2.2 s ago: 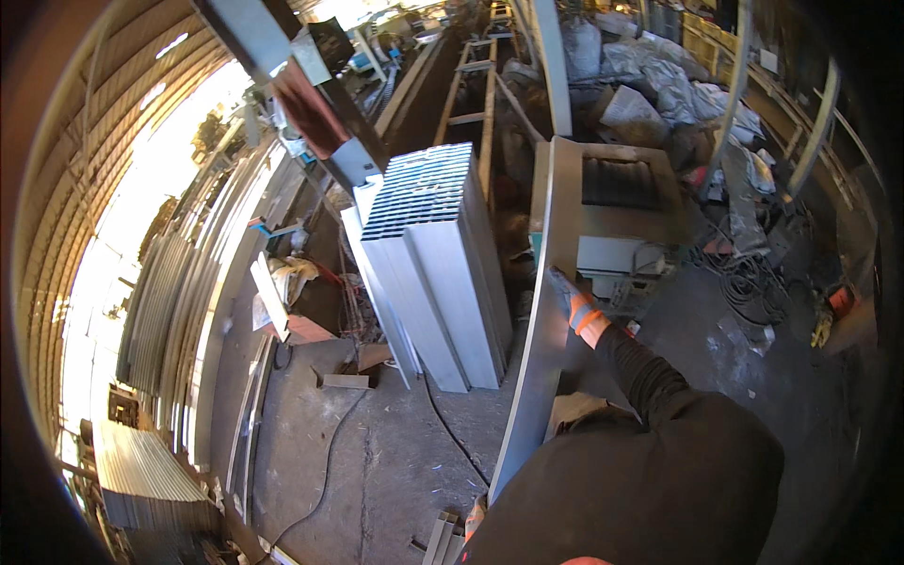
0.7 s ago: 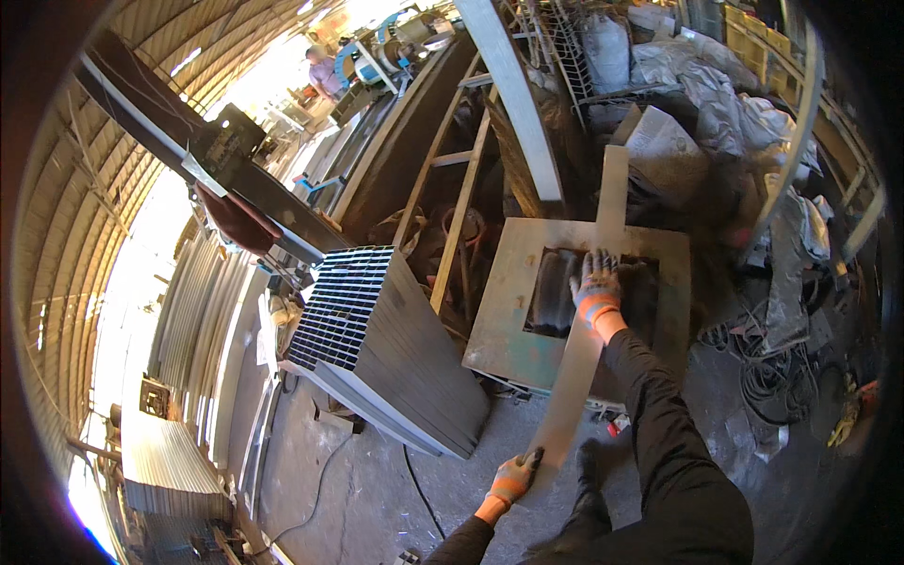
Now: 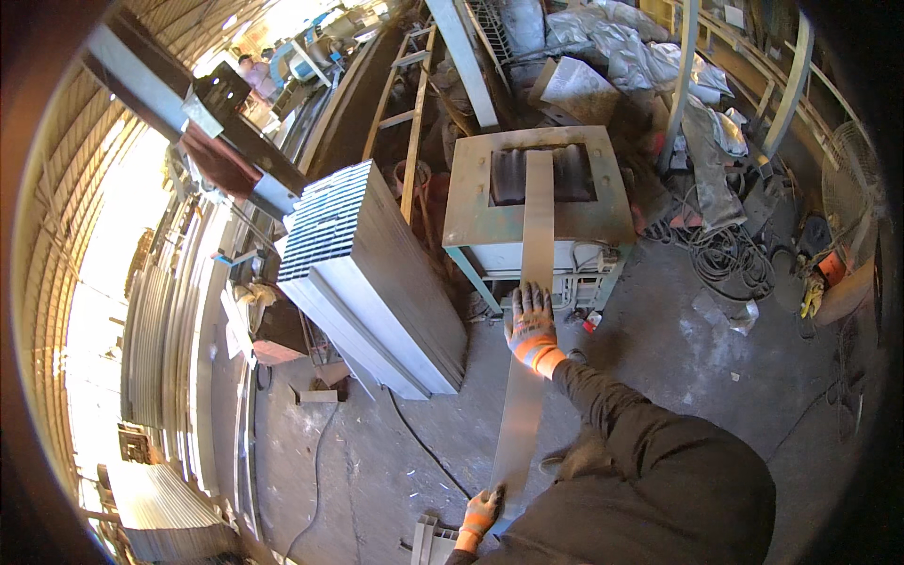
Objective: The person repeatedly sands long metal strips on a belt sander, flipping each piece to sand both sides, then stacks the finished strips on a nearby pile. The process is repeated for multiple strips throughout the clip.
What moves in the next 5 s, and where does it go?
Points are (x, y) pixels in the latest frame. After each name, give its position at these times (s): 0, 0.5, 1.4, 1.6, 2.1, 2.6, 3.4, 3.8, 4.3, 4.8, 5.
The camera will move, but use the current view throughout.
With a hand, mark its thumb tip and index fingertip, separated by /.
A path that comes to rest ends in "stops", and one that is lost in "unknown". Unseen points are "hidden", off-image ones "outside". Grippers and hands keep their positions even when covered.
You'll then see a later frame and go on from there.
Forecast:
long rectangular aluminium tube: (531, 353) (537, 300) (544, 180) (544, 209) (540, 333) (542, 286) (547, 183) (552, 259) (550, 338) (546, 207) (541, 173)
left hand: (500, 490)/(496, 490) (520, 481)/(506, 467) (551, 295)/(531, 292) (553, 343)/(530, 341) (532, 504)/(512, 494) (528, 449)/(524, 452) (554, 272)/(541, 285) (549, 400)/(540, 401) (529, 510)/(521, 503) (556, 348)/(528, 349) (559, 277)/(536, 277)
right hand: (509, 321)/(521, 288) (523, 276)/(530, 242) (535, 152)/(541, 135) (532, 182)/(539, 156) (531, 322)/(541, 290) (545, 254)/(549, 240) (526, 156)/(532, 142) (533, 232)/(538, 209) (526, 347)/(536, 313) (523, 188)/(539, 165) (529, 149)/(532, 131)

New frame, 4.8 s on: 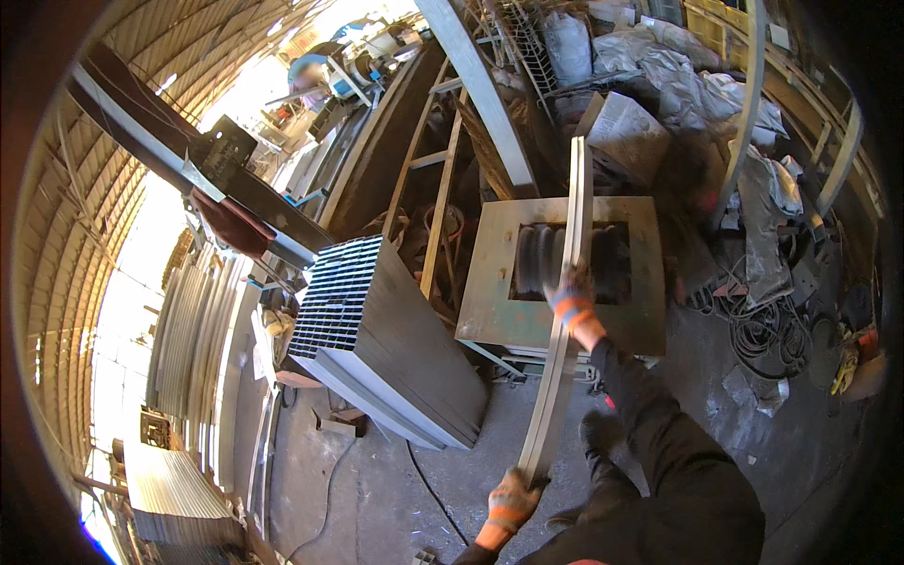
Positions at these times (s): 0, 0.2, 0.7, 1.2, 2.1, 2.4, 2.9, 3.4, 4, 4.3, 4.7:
long rectangular aluminium tube: (568, 322) (568, 274) (565, 341) (540, 473) (241, 545) (461, 493) (569, 390) (570, 310) (551, 429) (536, 476) (553, 406)
left hand: (546, 482)/(520, 475) (566, 410)/(541, 406) (540, 497)/(518, 491) outside outside outside (527, 522)/(518, 506) (540, 406)/(534, 421) (507, 540)/(502, 542) outside (519, 554)/(493, 538)
right hand: (547, 287)/(569, 258) (561, 231)/(567, 208) (555, 300)/(557, 287) (519, 464)/(533, 441) outside (459, 476)/(456, 457) (549, 348)/(560, 316) (552, 237)/(564, 216) (538, 374)/(553, 346) (521, 441)/(537, 413) (538, 352)/(557, 318)

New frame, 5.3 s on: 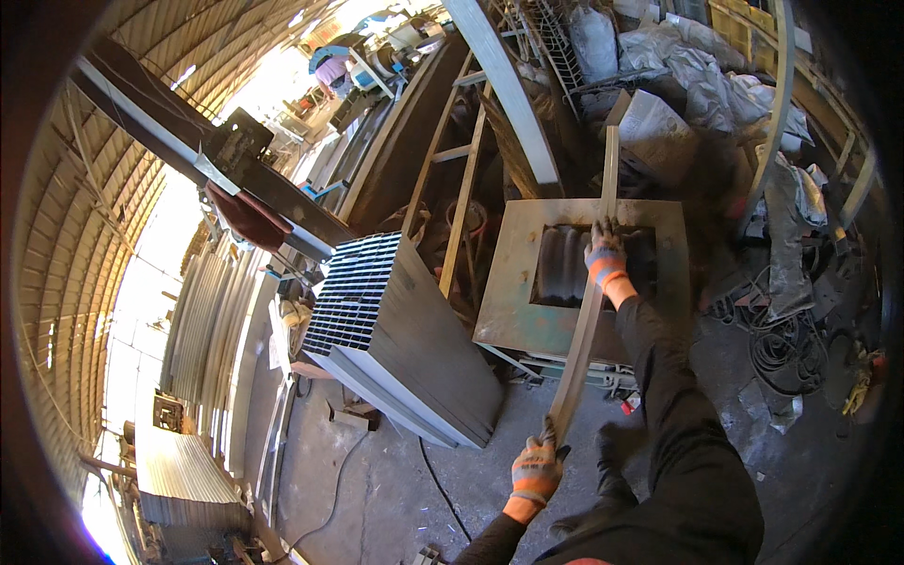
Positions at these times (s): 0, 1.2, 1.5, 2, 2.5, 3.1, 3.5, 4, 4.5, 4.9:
long rectangular aluminium tube: (593, 297) (562, 426) (581, 339) (588, 320) (559, 441) (568, 372) (588, 281) (570, 381) (523, 511) (513, 521)
left hand: (567, 449)/(544, 415) (497, 562)/(493, 550) (541, 473)/(522, 474) (561, 446)/(540, 450) (511, 563)/(496, 555) (526, 530)/(508, 518) (565, 422)/(546, 405) (531, 528)/(512, 513) outside outside
right hand: (588, 243)/(596, 219) (557, 415)/(576, 387) (575, 286)/(573, 263) (570, 267)/(585, 245) (538, 407)/(560, 377) (560, 340)/(574, 308) (588, 232)/(597, 208) (565, 336)/(580, 299) (515, 481)/(541, 455) (522, 513)/(531, 500)

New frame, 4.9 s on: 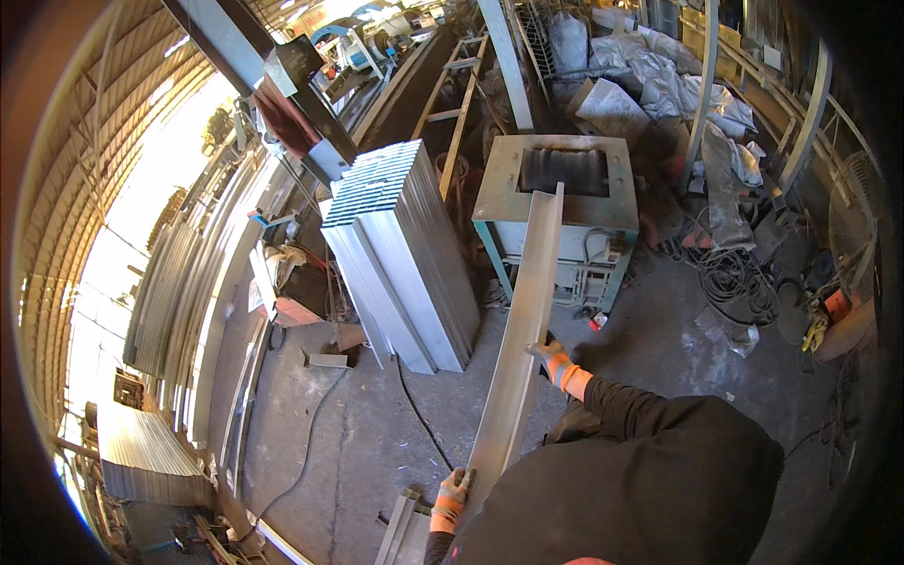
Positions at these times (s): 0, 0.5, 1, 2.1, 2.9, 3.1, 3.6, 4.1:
long rectangular aluminium tube: (520, 353) (513, 361) (508, 347) (564, 222) (560, 221) (555, 263) (546, 307) (558, 232)
left hand: (473, 472)/(469, 473) (468, 483)/(483, 481) (488, 489)/(474, 472) (551, 314)/(542, 324) (538, 300)/(535, 312) (527, 365)/(523, 374) (510, 446)/(492, 445) (533, 346)/(528, 358)
right hand: (527, 343)/(531, 338) (535, 326)/(513, 332) (508, 330)/(526, 318) (548, 202)/(557, 183) (546, 192)/(554, 178) (541, 236)/(552, 216) (525, 301)/(545, 270) (563, 209)/(571, 189)

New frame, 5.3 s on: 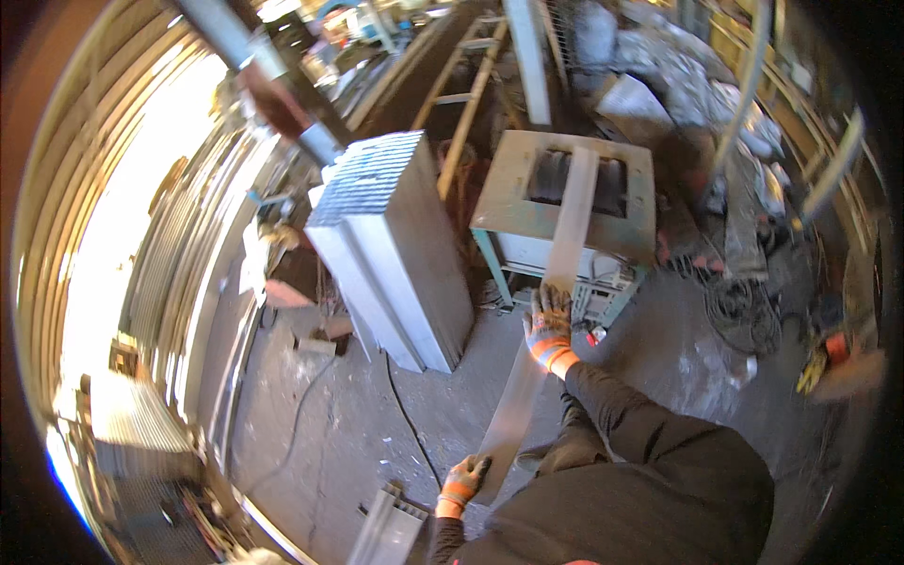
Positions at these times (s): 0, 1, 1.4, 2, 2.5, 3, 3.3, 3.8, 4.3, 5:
long rectangular aluminium tube: (544, 332) (263, 235) (500, 298) (571, 237) (579, 222) (552, 317) (538, 349) (557, 279) (575, 219) (535, 359)
left hand: (487, 458)/(483, 457) (371, 498)/(323, 487) (456, 491)/(436, 484) (526, 349)/(518, 363) (537, 326)/(532, 348) (491, 451)/(487, 459) (476, 492)/(461, 496) (507, 414)/(505, 419) (544, 316)/(545, 311) (473, 492)/(469, 485)
right hand: (527, 314)/(538, 288) (303, 286)/(293, 254) (520, 204)/(513, 192) (557, 193)/(574, 178) (566, 185)/(581, 167) (538, 274)/(560, 247) (521, 320)/(551, 287) (572, 234)/(583, 216) (570, 170)/(577, 158) (528, 330)/(541, 305)

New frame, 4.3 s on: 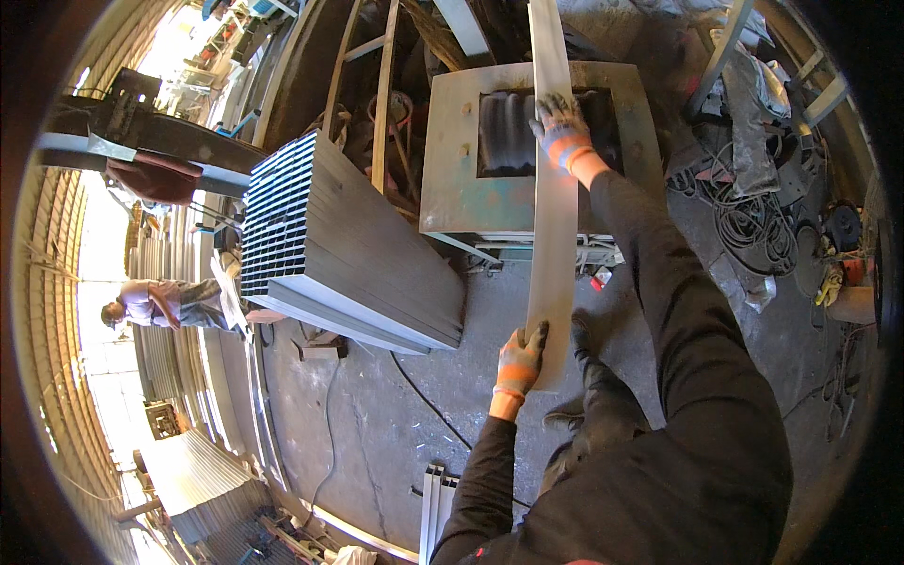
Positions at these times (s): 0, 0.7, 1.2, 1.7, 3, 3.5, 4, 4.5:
long rectangular aluminium tube: (557, 198) (537, 393) (484, 431) (291, 370) (346, 320) (349, 324) stops
left hand: (538, 345)/(538, 334) (502, 519)/(498, 509) (463, 547)/(450, 535) (309, 431)/(237, 419) (288, 319)/(265, 318) (285, 304)/(274, 292) (365, 393)/(353, 385) (409, 443)/(406, 439)
right hand: (535, 125)/(540, 103) (522, 370)/(531, 341) (497, 410)/(478, 398) (365, 425)/(366, 409) (351, 320)/(367, 309) (345, 315)/(350, 312) (434, 330)/(443, 313) (488, 335)/(497, 322)

